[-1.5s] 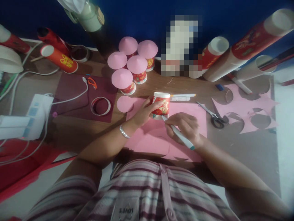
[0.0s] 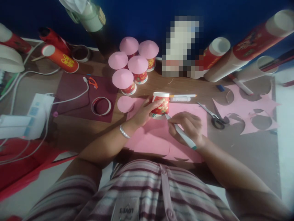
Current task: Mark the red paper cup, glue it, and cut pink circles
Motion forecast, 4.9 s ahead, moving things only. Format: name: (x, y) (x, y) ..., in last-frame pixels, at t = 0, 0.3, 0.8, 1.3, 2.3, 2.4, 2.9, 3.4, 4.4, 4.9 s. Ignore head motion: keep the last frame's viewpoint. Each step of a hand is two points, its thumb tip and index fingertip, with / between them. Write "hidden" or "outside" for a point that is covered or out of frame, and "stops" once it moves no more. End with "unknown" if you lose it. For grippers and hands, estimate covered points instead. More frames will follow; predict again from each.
right hand: (171, 121)/(170, 124) (170, 122)/(170, 125) (169, 122)/(168, 126) (170, 124)/(169, 129) (169, 124)/(168, 128) (169, 124)/(168, 128) (169, 123)/(168, 127) (171, 123)/(169, 127) (171, 124)/(170, 129) (170, 125)/(168, 130)

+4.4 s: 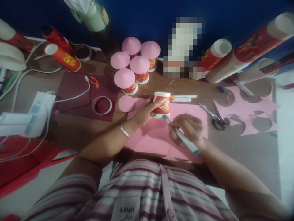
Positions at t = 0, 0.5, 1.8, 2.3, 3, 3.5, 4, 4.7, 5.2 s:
right hand: (172, 124)/(171, 129) (172, 125)/(169, 130) (167, 130)/(167, 133) (167, 128)/(167, 131) (165, 132)/(166, 132) (168, 125)/(169, 127) stops

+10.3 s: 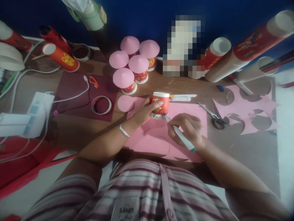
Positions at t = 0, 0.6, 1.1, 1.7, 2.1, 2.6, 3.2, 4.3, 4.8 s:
white marker with teal end: (181, 135) (180, 136) (181, 137) (180, 137) (181, 135) (182, 137) (179, 138) (177, 139) (185, 119)
right hand: (171, 122)/(170, 127) (170, 123)/(169, 128) (172, 124)/(170, 130) (170, 124)/(169, 130) (171, 122)/(171, 128) (172, 125)/(172, 131) (170, 125)/(169, 131) (167, 128)/(166, 134) (176, 116)/(172, 114)

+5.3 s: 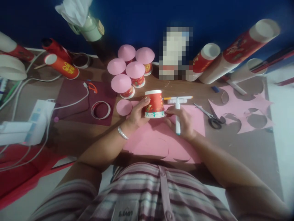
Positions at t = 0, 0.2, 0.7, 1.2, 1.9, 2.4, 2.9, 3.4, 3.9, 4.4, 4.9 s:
red paper cup: (157, 105) (157, 104) (157, 106) (159, 105) (163, 101) (160, 98) (160, 98) (160, 99) (158, 95) (155, 93) (160, 98)
white marker with teal end: (178, 117) (179, 117) (176, 120) (177, 121) (180, 118) (198, 106) (192, 102) (192, 111) (193, 102) (193, 94) (188, 97)
right hand: (165, 118)/(166, 113) (168, 115)/(167, 115) (166, 118)/(164, 119) (167, 118)/(165, 118) (171, 117)/(167, 115) (193, 97)/(184, 95) (185, 99)/(185, 102) (180, 108)/(182, 110) (187, 101)/(185, 102) (185, 92)/(185, 94) (184, 94)/(182, 95)

